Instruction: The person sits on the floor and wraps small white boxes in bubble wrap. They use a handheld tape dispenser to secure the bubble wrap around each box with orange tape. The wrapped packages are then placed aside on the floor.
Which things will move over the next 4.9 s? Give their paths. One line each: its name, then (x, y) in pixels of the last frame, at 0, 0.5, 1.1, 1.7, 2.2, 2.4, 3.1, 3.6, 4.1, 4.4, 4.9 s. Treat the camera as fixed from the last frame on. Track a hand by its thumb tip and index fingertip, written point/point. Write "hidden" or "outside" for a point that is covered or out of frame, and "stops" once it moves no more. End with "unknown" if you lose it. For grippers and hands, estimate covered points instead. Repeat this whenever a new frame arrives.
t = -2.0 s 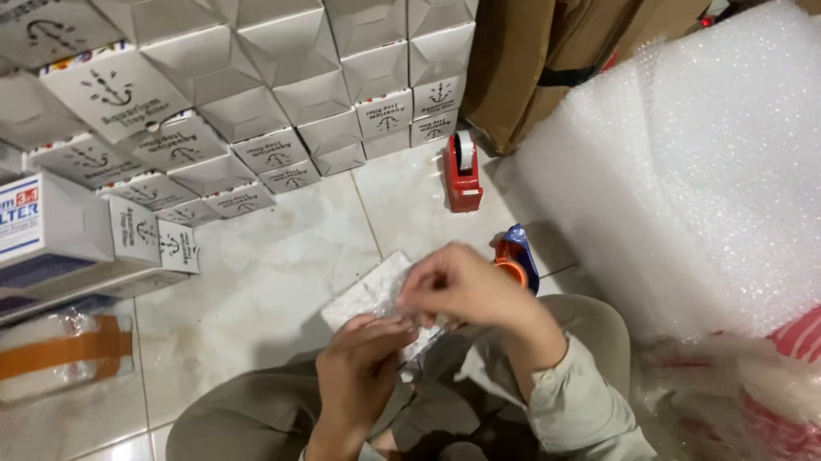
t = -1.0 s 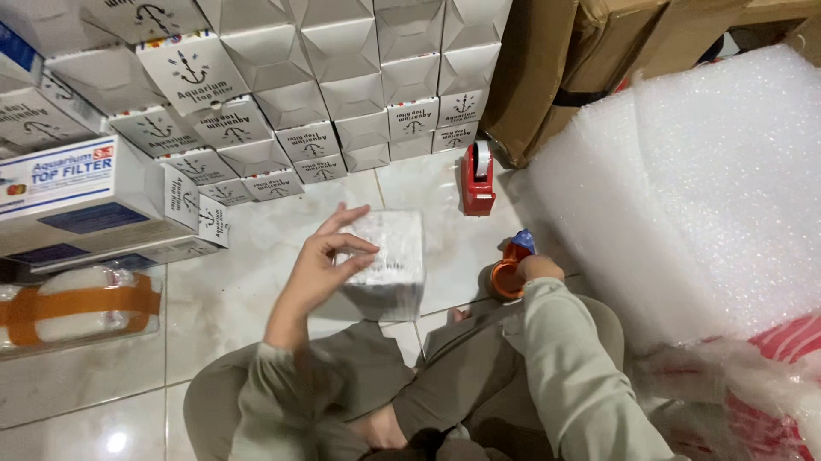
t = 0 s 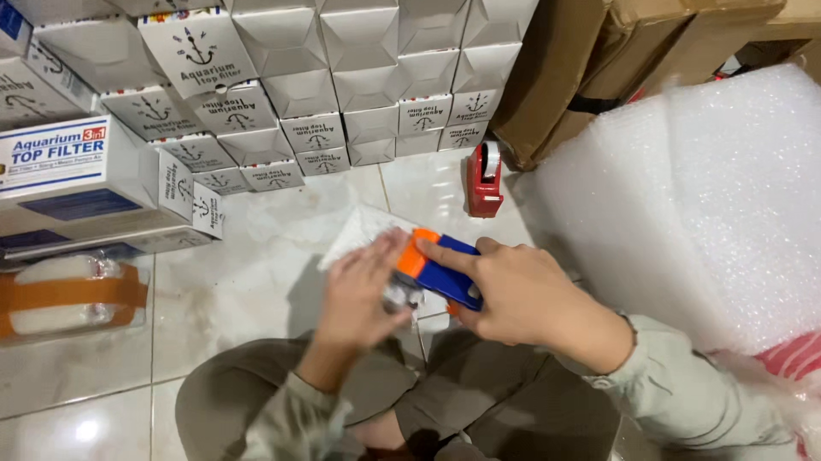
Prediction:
bubble-wrapped aquarium filter box: (378, 262) (320, 237) (308, 250) (371, 264) (309, 250) (310, 255) (380, 272) (345, 244) (343, 248) (334, 254) (343, 282)
blue and orange handheld tape dispenser: (443, 271) (377, 264) (432, 304) (460, 290) (402, 299) (415, 311) (487, 322) (409, 278) (478, 262) (486, 270) (499, 261)
left hand: (418, 313)/(409, 238) (310, 247)/(284, 188) (393, 312)/(408, 276) (338, 262)/(348, 221) (255, 244)/(266, 217) (340, 297)/(314, 238) (339, 277)/(358, 233) (319, 248)/(317, 200) (372, 265)/(306, 195) (364, 282)/(320, 201) (279, 338)/(232, 262)
right hand: (461, 312)/(430, 249) (381, 292)/(370, 247) (439, 328)/(417, 289) (453, 320)/(434, 257) (409, 327)/(387, 286) (424, 339)/(400, 296) (484, 355)/(457, 289) (422, 313)/(394, 260) (478, 276)/(475, 236) (471, 254)/(484, 215) (419, 270)/(431, 254)

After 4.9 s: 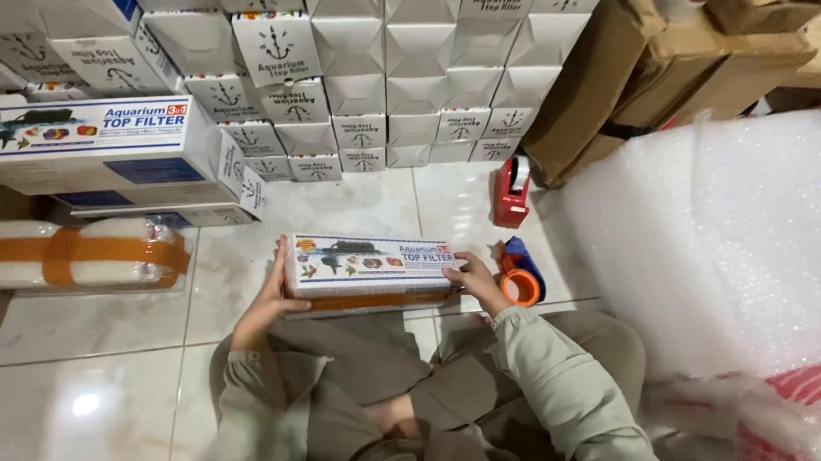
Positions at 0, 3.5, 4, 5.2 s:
bubble-wrapped aquarium filter box: (372, 271) (417, 273) stops
white filter pad in plastic bag: hidden outside (424, 256) (402, 252)
right hand: (445, 268)/(456, 255) outside (486, 364)/(495, 358) (468, 253)/(473, 233)

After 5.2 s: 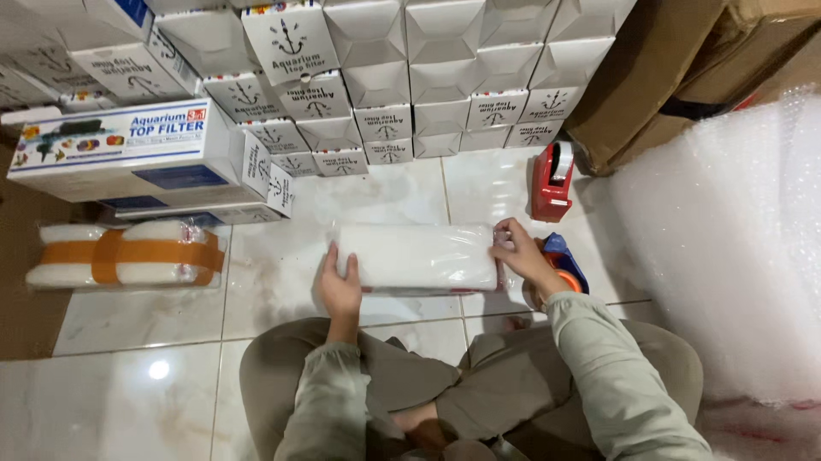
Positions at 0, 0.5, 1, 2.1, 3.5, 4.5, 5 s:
blue and orange handheld tape dispenser: (559, 269) (559, 269) (563, 263) (470, 302) (416, 269) (530, 326) (533, 321)
white filter pad in plastic bag: (417, 256) (429, 272) (426, 278) (405, 270) (420, 274) (422, 274) (421, 266)
left hand: (351, 256)/(331, 244) (357, 244)/(341, 232) (334, 251)/(319, 235) (332, 228)/(340, 231) (370, 236)/(363, 228) (494, 351)/(527, 291) (497, 328)/(514, 293)
right hand: (489, 254)/(495, 232) (515, 266)/(526, 244) (576, 263)/(583, 254) (474, 334)/(460, 280) (426, 293)/(411, 262) (555, 346)/(531, 319) (552, 341)/(536, 318)

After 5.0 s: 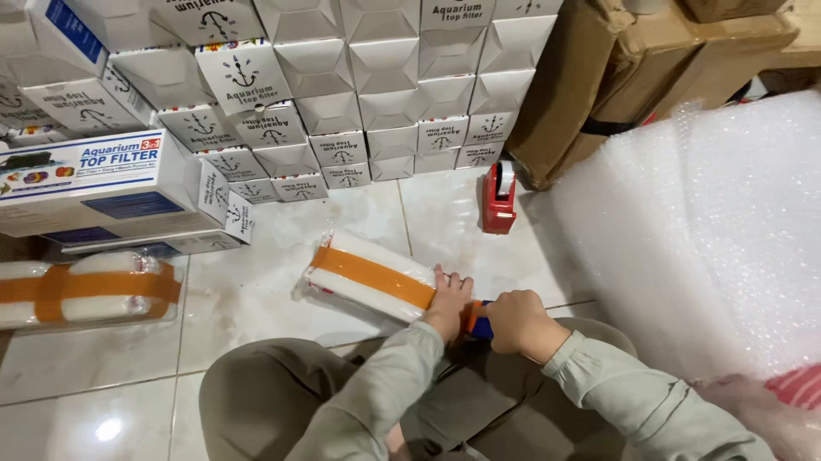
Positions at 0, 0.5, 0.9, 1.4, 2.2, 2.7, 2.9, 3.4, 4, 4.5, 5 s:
bubble-wrapped aquarium filter box: hidden (428, 343) (378, 304) (375, 298) (358, 228) (384, 237) (385, 254) (396, 269) (402, 290) (386, 273) (387, 259)
blue and orange handheld tape dispenser: (484, 320) (500, 349) (490, 365) (474, 338) (490, 267) (497, 254) (449, 264) (405, 275) (414, 291) (408, 274) (412, 299)
white filter pad in plastic bag: (378, 278) (411, 323) (348, 294) (342, 291) (361, 267) (389, 268) (393, 283) (408, 290) (395, 275) (382, 257) (373, 230)
left hand: (455, 332)/(468, 298) (426, 373)/(468, 307) (340, 334)/(368, 286) (341, 326)/(361, 276) (433, 260)/(415, 225) (386, 284)/(390, 221) (405, 305)/(376, 236) (397, 307)/(376, 252) (376, 266)/(376, 264) (382, 305)/(374, 244) (366, 266)/(362, 219)
right hand: (501, 337)/(486, 318) (517, 396)/(481, 324) (507, 406)/(469, 339) (461, 368)/(433, 325) (484, 282)/(507, 237) (483, 276)/(510, 233) (438, 289)/(455, 244) (399, 289)/(407, 264) (412, 317)/(415, 277) (406, 307)/(409, 266) (410, 326)/(413, 280)

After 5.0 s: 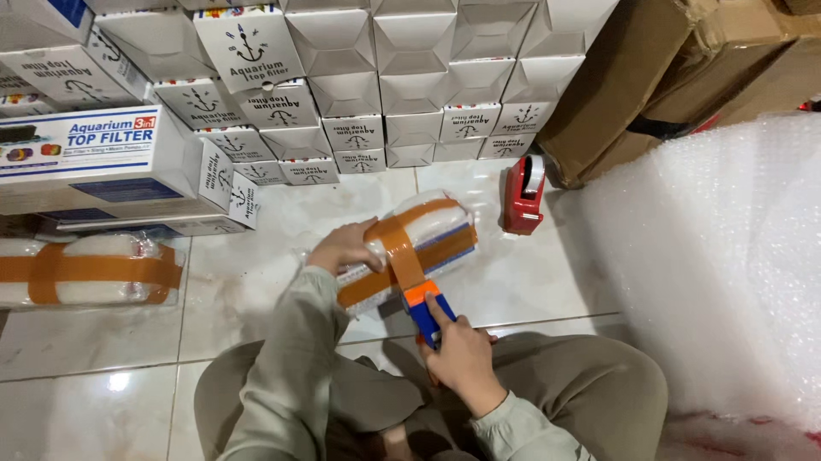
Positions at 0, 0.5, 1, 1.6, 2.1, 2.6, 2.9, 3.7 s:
bubble-wrapped aquarium filter box: (404, 266) (406, 266) (407, 273) (402, 288) (394, 305) (230, 331) (234, 328) (66, 373)
blue and orange handheld tape dispenser: (430, 314) (418, 310) (427, 328) (526, 277) (522, 284) (522, 284) hidden hidden
white filter pad in plastic bag: (391, 237) (394, 236) (397, 242) (402, 273) (389, 285) (223, 314) (226, 313) (51, 359)
left hand: (381, 273)/(378, 218) (382, 272)/(375, 221) (385, 282)/(377, 225) (367, 322)/(355, 277) (302, 291)/(294, 289) (157, 361)/(132, 395) (186, 335)/(147, 380) (91, 346)/(35, 383)
right hand: (425, 343)/(432, 292) (413, 335)/(417, 297) (432, 340)/(431, 311) (525, 286)/(532, 273) (436, 269)/(463, 247) (289, 306)/(324, 279) (279, 302)/(313, 265) (192, 359)/(193, 341)

